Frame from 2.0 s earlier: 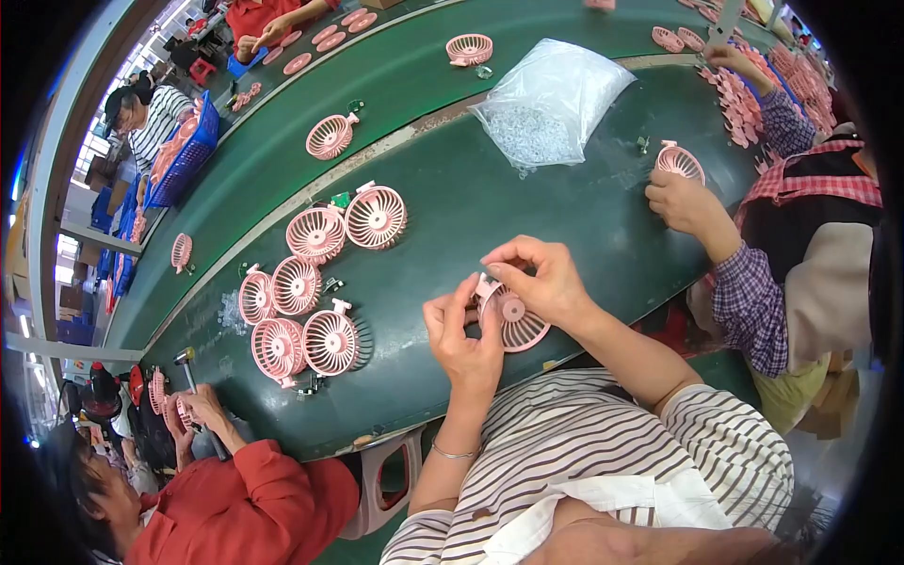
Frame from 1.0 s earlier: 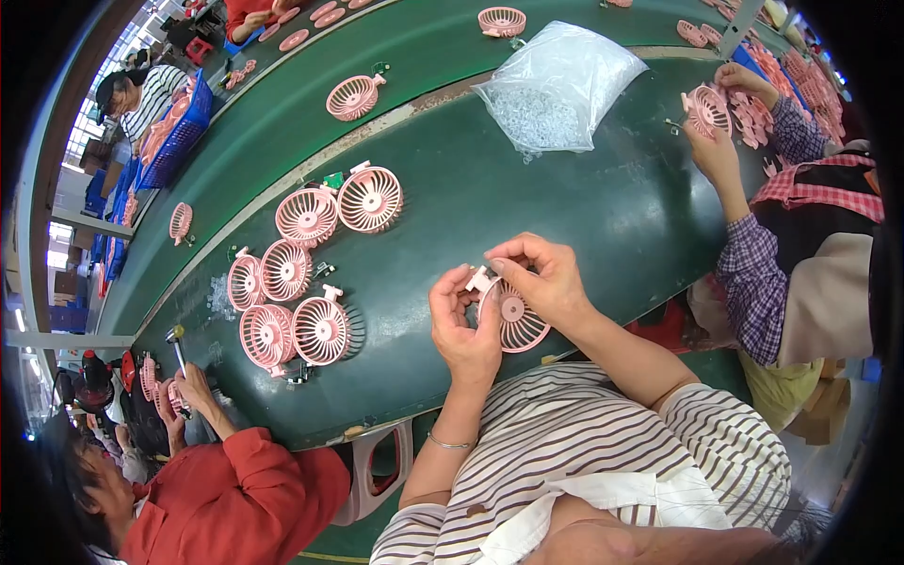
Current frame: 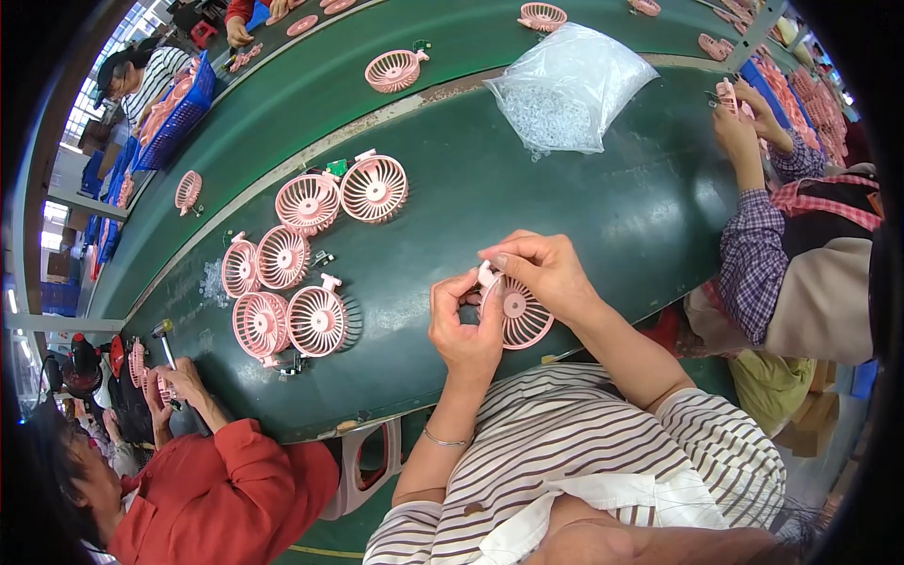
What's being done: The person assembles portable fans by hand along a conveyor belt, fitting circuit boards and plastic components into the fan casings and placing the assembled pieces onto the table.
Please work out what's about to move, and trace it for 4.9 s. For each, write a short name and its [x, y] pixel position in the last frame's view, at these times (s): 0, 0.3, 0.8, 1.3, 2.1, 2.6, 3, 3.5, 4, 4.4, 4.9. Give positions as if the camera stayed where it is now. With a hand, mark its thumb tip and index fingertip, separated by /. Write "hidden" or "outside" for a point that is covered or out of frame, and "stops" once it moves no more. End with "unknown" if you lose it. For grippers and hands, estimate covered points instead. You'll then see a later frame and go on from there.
pink fan casing: [516, 309] [506, 312] [525, 323] [669, 173] stops
pink fan casing: [374, 188] [374, 188] [374, 188] [382, 194] [512, 319] [515, 316] [607, 205] stops
pink fan casing: hidden hidden hidden hidden hidden [423, 152] [423, 152] [495, 243] [518, 268] [508, 284] [527, 303]
left hand: [496, 286]/[473, 275] [488, 291]/[469, 281] [507, 294]/[493, 275] [375, 169]/[379, 150] [485, 292]/[464, 278] [488, 293]/[471, 273] [528, 223]/[514, 196] [490, 209]/[495, 206] [488, 258]/[459, 231] [474, 261]/[466, 228] [498, 292]/[484, 261]
right hand: [496, 258]/[485, 255] [495, 295]/[484, 264] [522, 297]/[501, 273] [697, 161]/[701, 149] [546, 162]/[552, 155] [384, 161]/[379, 155] [509, 85]/[517, 74] [609, 182]/[607, 172] [544, 221]/[541, 210] [531, 228]/[530, 220] [516, 248]/[513, 241]

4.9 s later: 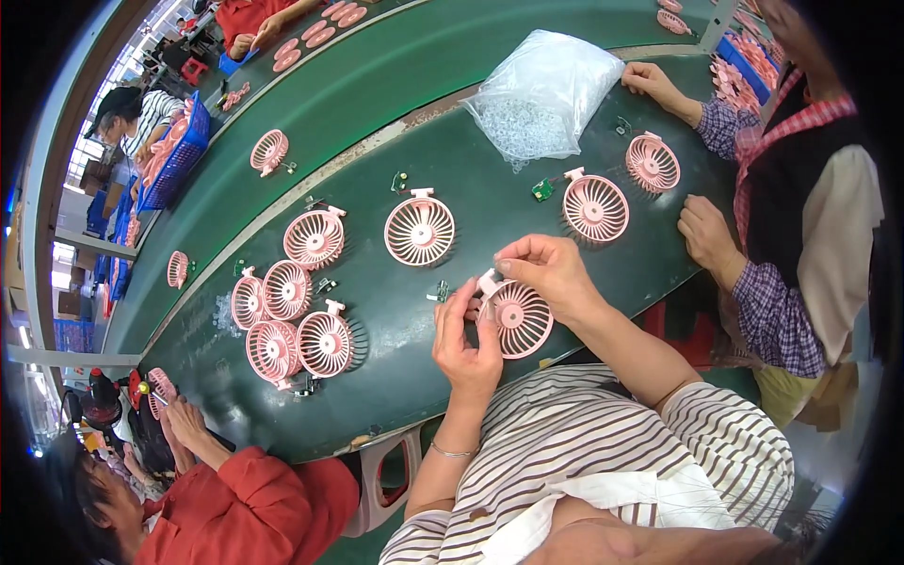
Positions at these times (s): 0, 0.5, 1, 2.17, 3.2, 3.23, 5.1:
pink fan casing: [514, 318] [500, 322] [493, 322] [615, 192] hidden hidden [623, 184]
pink fan casing: [420, 230] [420, 230] [420, 230] [452, 274] [484, 334] [493, 330] [524, 312]
left hand: [487, 308]/[470, 280] [480, 309]/[465, 284] [468, 313]/[452, 286] [421, 251]/[414, 227] [451, 323]/[431, 293] [455, 321]/[435, 292] [504, 295]/[482, 267]
right hand: [501, 265]/[499, 257] [492, 276]/[486, 270] [491, 293]/[470, 271] [621, 174]/[621, 159] [410, 153]/[404, 149] [394, 148]/[389, 145] [534, 167]/[536, 167]

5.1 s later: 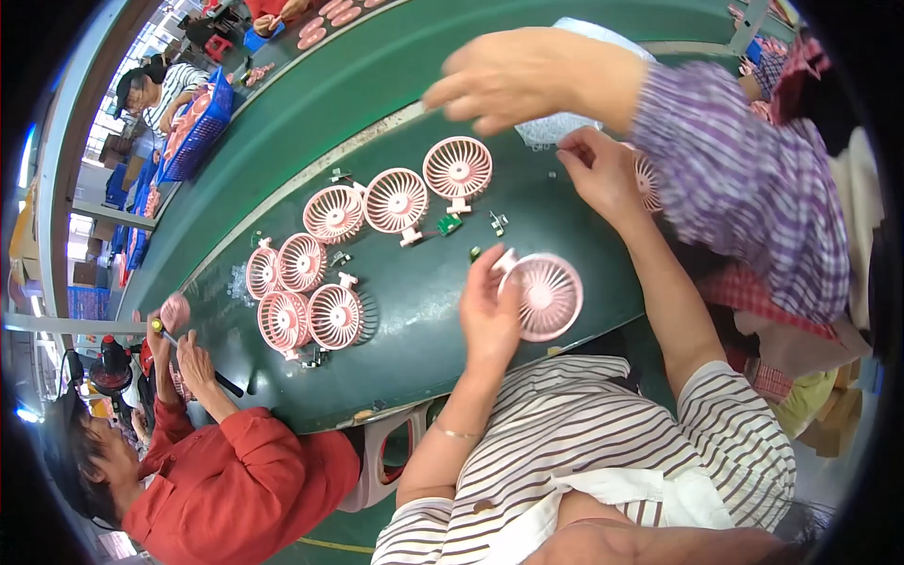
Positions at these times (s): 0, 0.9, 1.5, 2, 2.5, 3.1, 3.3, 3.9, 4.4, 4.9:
pink fan casing: [541, 297] [588, 252] [618, 223] stops
pink fan casing: [395, 201] [452, 270] [513, 296] [520, 309] [531, 309] [530, 311] [531, 311] [531, 312] [529, 312] [584, 269]
left hand: [522, 278]/[502, 247] [470, 281]/[444, 250] [485, 274]/[481, 251] [497, 286]/[475, 255] [511, 291]/[492, 266] [510, 291]/[489, 277] [514, 293]/[494, 279] [513, 292]/[487, 281] [507, 291]/[487, 270] [492, 271]/[467, 247]
right hand: [560, 151]/[562, 151] [570, 214]/[564, 205] [525, 253]/[524, 245] [522, 260]/[522, 250] [514, 266]/[514, 258] [513, 264]/[513, 258] [513, 265]/[512, 258] [513, 276]/[508, 266] [516, 292]/[506, 270] [595, 240]/[578, 228]

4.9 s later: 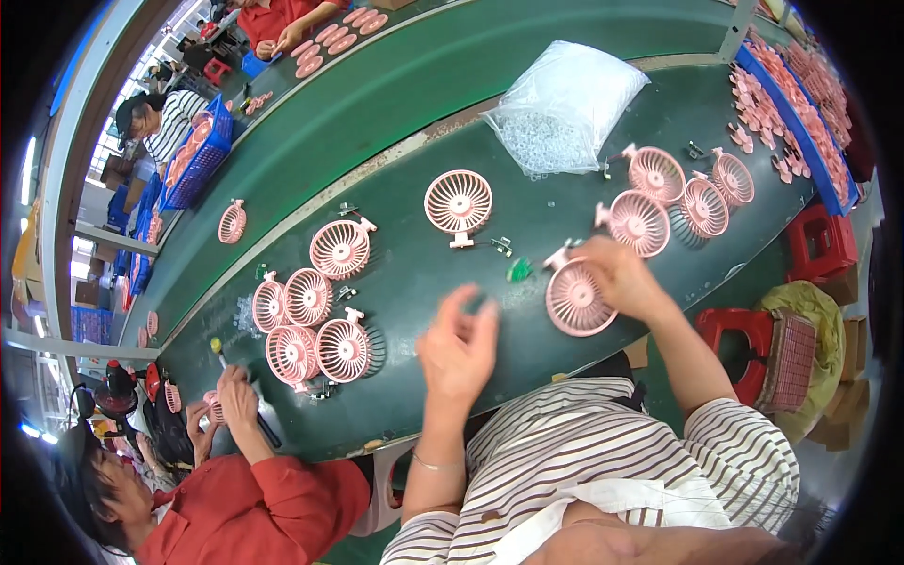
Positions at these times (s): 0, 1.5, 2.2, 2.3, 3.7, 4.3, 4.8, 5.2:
pink fan casing: [458, 202] [503, 322] [524, 337] [525, 337] [520, 345] stops
pink fan casing: [582, 297] [644, 220] stops
left hand: [492, 306]/[466, 283] [474, 306]/[449, 281] [499, 318]/[487, 299] [501, 318]/[489, 300] [506, 321]/[482, 306] [501, 321]/[475, 309] [496, 320]/[478, 299] [495, 317]/[483, 299]
right hand: [592, 268]/[574, 257] [513, 259]/[514, 251] [504, 289]/[501, 281] [505, 288]/[501, 281] [508, 295]/[505, 288] [505, 309]/[493, 307] [507, 323]/[490, 303] [505, 320]/[497, 299]

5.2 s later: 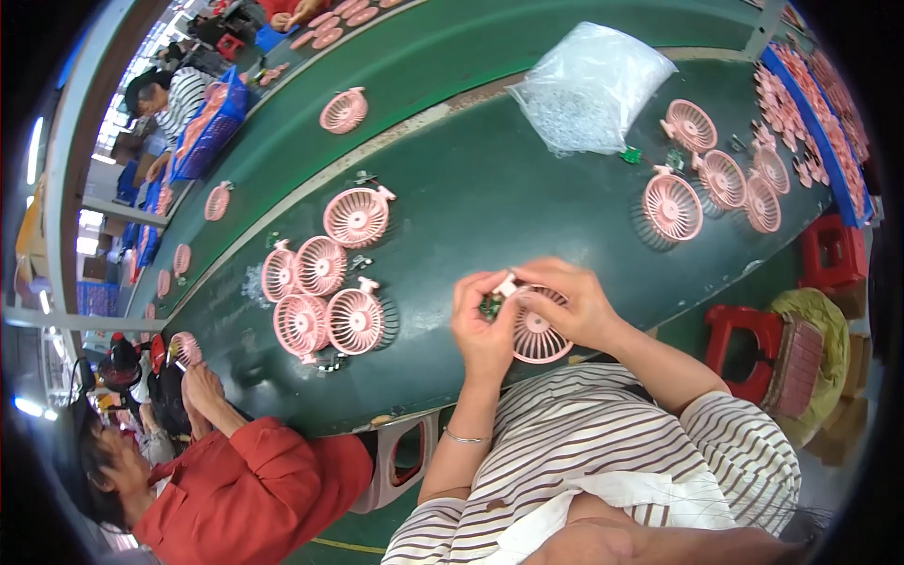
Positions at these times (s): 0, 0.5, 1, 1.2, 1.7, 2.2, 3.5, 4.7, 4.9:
pink fan casing: [538, 325] [647, 226] [676, 176] stops
pink fan casing: [356, 218] [359, 223] [502, 212] [502, 212] [502, 212] [502, 212] [502, 212] [502, 213] [500, 224]
pink fan casing: [343, 110] [343, 110] [343, 110] [372, 84] [450, 263] [491, 307] [542, 348] [655, 251] [659, 221]
left hand: [516, 296]/[505, 276] [366, 206]/[379, 180] [453, 175]/[434, 168] [367, 117]/[364, 107] [480, 309]/[468, 310] [476, 282]/[457, 257] [507, 313]/[508, 282] [479, 193]/[456, 173] [478, 201]/[469, 179]
right hand: [527, 299]/[519, 276] [647, 188]/[644, 190] [634, 169]/[633, 162] [606, 173]/[602, 163] [567, 160]/[572, 158] [574, 186]/[575, 187] [533, 277]/[525, 276] [614, 223]/[610, 218] [630, 186]/[628, 184]

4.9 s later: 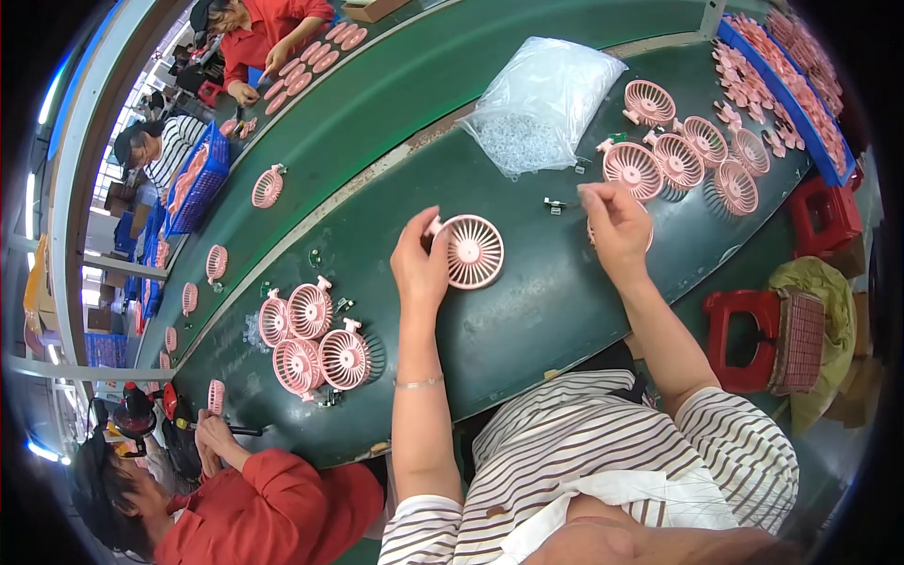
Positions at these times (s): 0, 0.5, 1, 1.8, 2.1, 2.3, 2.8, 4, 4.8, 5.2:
pink fan casing: [468, 251] [515, 329] [518, 330] [521, 329] [519, 333] [517, 335] [515, 334] [481, 374] [510, 354] [510, 356]
left hand: [443, 232]/[433, 212] [486, 304]/[470, 289] [494, 306]/[477, 290] [509, 317]/[486, 304] [504, 316]/[484, 304] [504, 315]/[484, 303] [503, 313]/[482, 303] [457, 348]/[439, 333] [498, 335]/[476, 322] [498, 337]/[476, 324]
right hand: [584, 196]/[583, 194] [513, 264]/[511, 261] [519, 268]/[519, 269] [510, 277]/[506, 278] [506, 282]/[503, 281] [506, 285]/[504, 285] [505, 286]/[502, 283] [517, 318]/[505, 307] [498, 308]/[492, 300] [498, 308]/[492, 303]

